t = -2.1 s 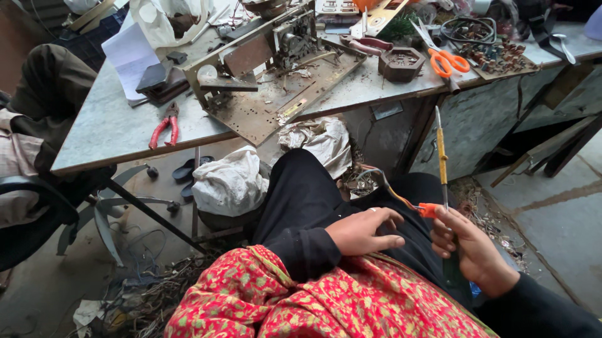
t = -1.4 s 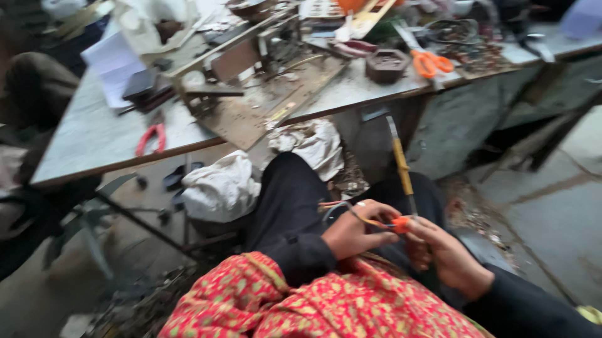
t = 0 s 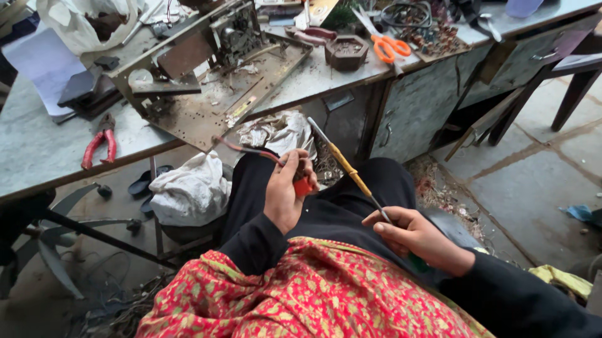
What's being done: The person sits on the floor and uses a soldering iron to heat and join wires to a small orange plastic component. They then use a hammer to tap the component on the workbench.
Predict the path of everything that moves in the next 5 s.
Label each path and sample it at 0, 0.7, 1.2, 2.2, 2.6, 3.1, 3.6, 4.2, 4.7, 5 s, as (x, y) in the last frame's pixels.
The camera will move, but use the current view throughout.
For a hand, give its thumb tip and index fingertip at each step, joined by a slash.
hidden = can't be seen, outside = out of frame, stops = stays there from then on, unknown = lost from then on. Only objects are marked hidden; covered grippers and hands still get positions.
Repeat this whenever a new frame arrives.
orange plastic connector with wires: (302, 186) (297, 170) (292, 149) (267, 153) (267, 154) (270, 156) (270, 157) (269, 158) stops
long screwdriver with yellow sleeve and green handle: (367, 192) (361, 202) (357, 204) (355, 206) (354, 210) (361, 205) stops
left hand: (292, 155)/(304, 156) (286, 159)/(285, 146) (274, 137)/(284, 134) (242, 134)/(260, 139) (242, 135)/(262, 139) (246, 137)/(264, 140) (246, 138)/(262, 140) (246, 137)/(261, 145) (248, 136)/(261, 143) (248, 138)/(259, 141)
right hand: (378, 226)/(366, 227) (376, 229)/(364, 231) (376, 229)/(365, 231) (379, 230)/(366, 225) (378, 232)/(365, 227) (383, 229)/(375, 216) (384, 226)/(377, 207) (384, 224)/(376, 204) (384, 221)/(376, 201) (384, 223)/(374, 199)

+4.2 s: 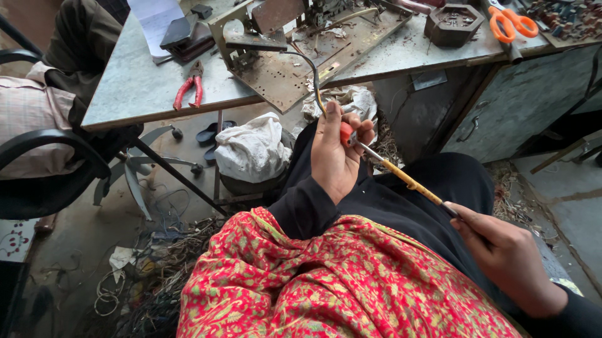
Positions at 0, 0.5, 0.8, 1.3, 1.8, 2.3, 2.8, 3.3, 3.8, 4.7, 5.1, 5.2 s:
orange plastic connector with wires: (346, 133) (347, 133) (346, 137) (335, 113) (323, 112) (355, 140) (315, 127) (312, 125) (358, 127) (343, 133) (349, 133) (352, 133)
long screwdriver with yellow sleeve and green handle: (435, 199) (438, 199) (437, 200) (427, 213) (422, 217) (448, 207) (418, 217) (419, 221) (440, 196) (453, 201) (460, 200) (463, 199)
left hand: (328, 107)/(341, 119) (330, 106)/(341, 117) (330, 109)/(339, 114) (345, 115)/(347, 120) (329, 111)/(337, 118) (343, 104)/(357, 126) (323, 106)/(344, 100) (327, 102)/(350, 94) (353, 102)/(359, 89) (347, 111)/(357, 76) (354, 110)/(358, 80) (357, 111)/(360, 83)
right hand: (456, 228)/(451, 205) (457, 224)/(453, 202) (457, 227)/(452, 199) (452, 245)/(444, 222) (442, 242)/(428, 238) (470, 236)/(467, 205) (441, 246)/(424, 238) (442, 249)/(422, 249) (459, 230)/(459, 210) (474, 233)/(471, 204) (486, 232)/(478, 200) (487, 231)/(483, 199)

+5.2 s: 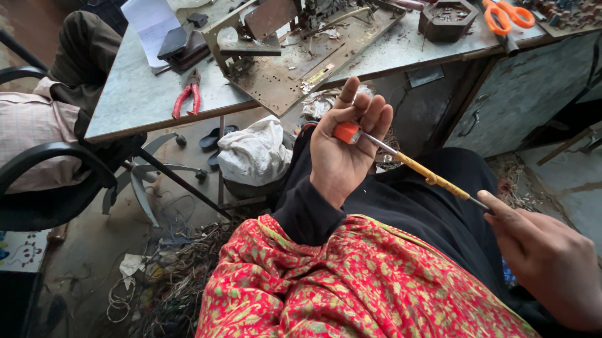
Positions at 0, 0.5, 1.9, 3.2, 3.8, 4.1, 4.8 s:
orange plastic connector with wires: (347, 132) (336, 135) (322, 110) (330, 109) (312, 115) (292, 104) (316, 102)
long screwdriver with yellow sleeve and green handle: (462, 193) (444, 201) (437, 198) (423, 203) (410, 165) (412, 165) (410, 181)
left hand: (351, 110)/(352, 82) (330, 102)/(358, 93) (322, 100)/(345, 130) (337, 100)/(351, 131) (278, 82)/(305, 85) (301, 86)/(316, 77) (343, 88)/(350, 66)
right hand: (488, 224)/(482, 192) (475, 232)/(468, 199) (450, 223)/(455, 195) (440, 228)/(436, 254) (462, 212)/(470, 181) (462, 213)/(475, 182) (442, 247)/(451, 243)

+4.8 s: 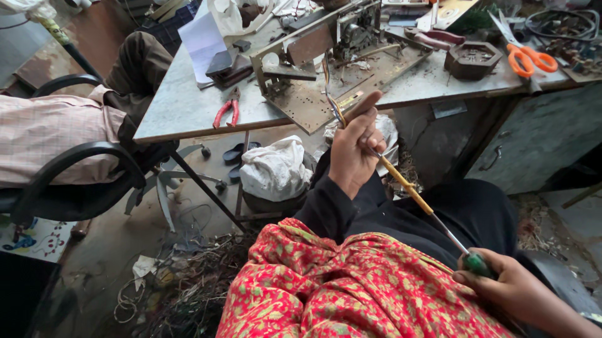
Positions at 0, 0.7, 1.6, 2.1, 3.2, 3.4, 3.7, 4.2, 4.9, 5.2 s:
orange plastic connector with wires: (342, 124) (367, 131) (357, 144) (354, 102) (438, 185) (458, 211) (463, 224) (458, 220) (460, 219) (459, 216)
long screwdriver with yellow sleeve and green handle: (426, 207) (440, 197) (436, 206) (422, 223) (490, 166) (490, 168) (463, 178) (458, 179) (450, 178) (455, 172)
left hand: (368, 113)/(377, 94) (346, 104)/(375, 110) (338, 113)/(356, 138) (345, 106)/(351, 140) (457, 186)/(468, 184) (473, 215)/(486, 205) (479, 232)/(490, 218) (472, 231)/(481, 223) (468, 231)/(468, 220) (463, 226)/(466, 221)
right hand: (456, 277)/(465, 274) (476, 249)/(478, 223) (468, 252)/(471, 230) (471, 268)/(450, 279) (480, 240)/(486, 227) (480, 240)/(487, 224) (471, 245)/(473, 229) (476, 241)/(474, 229) (474, 234)/(474, 228) (478, 228)/(476, 226)

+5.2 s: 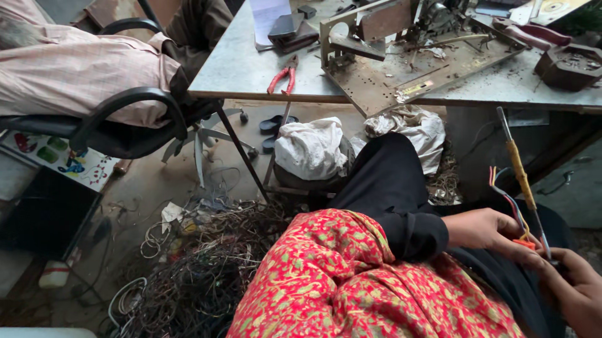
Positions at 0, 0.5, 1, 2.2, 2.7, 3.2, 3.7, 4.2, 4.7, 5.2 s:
orange plastic connector with wires: (524, 244) (529, 250) (530, 242) (507, 239) (491, 199) (438, 147) (429, 137) (450, 134) (455, 127) (463, 134)
long screwdriver with yellow sleeve and green handle: (528, 195) (528, 207) (542, 199) (531, 207) (522, 208) (509, 223) (537, 219) (595, 226) (526, 231) (532, 231)
left hand: (527, 257)/(530, 252) (536, 263)/(546, 257) (533, 246)/(541, 248) (533, 257)/(532, 259) (495, 177)/(505, 189) (429, 124)/(446, 124) (419, 118)/(437, 116) (436, 115)/(456, 113) (439, 106)/(464, 105) (449, 111)/(485, 105)
right hand: (540, 262)/(537, 260) (542, 266)/(536, 266) (545, 263)/(543, 260) (531, 273)/(536, 265) (530, 274)/(534, 267) (540, 277)/(550, 268) (547, 274)/(553, 267) (558, 272)/(564, 262) (548, 282)/(554, 272) (556, 285)/(565, 274)

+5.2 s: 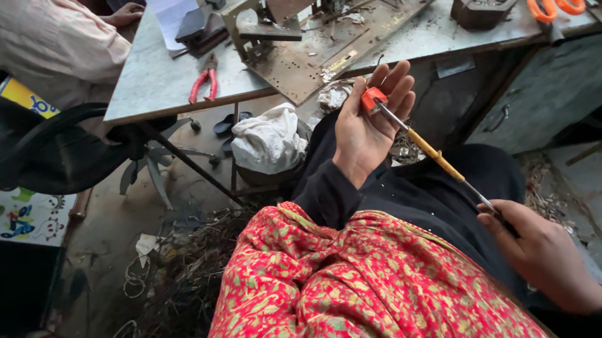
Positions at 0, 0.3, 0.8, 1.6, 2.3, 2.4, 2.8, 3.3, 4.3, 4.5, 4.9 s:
orange plastic connector with wires: (373, 100) (410, 122) (478, 201) (479, 205) (475, 174) (467, 166) (460, 155) (425, 128) (385, 116) (386, 124) (390, 124)
long screwdriver with yellow sleeve and green handle: (456, 175) (491, 169) (479, 166) (500, 157) (521, 164) (535, 180) (519, 190) (497, 180) outside outside outside
left hand: (356, 80)/(385, 67) (394, 98)/(425, 96) (485, 207)/(509, 181) (484, 218)/(503, 187) (473, 188)/(499, 147) (469, 183)/(491, 139) (464, 172)/(475, 137) (429, 141)/(432, 110) (374, 119)/(410, 102) (371, 127)/(414, 119) (374, 130)/(413, 104)
right hand: (482, 219)/(489, 206) (495, 218)/(499, 211) (490, 221)/(505, 207) (494, 219)/(494, 209) (519, 223)/(509, 215) (522, 228)/(514, 218) (517, 230)/(507, 218) (501, 217)/(491, 205) outside outside (485, 7)/outside

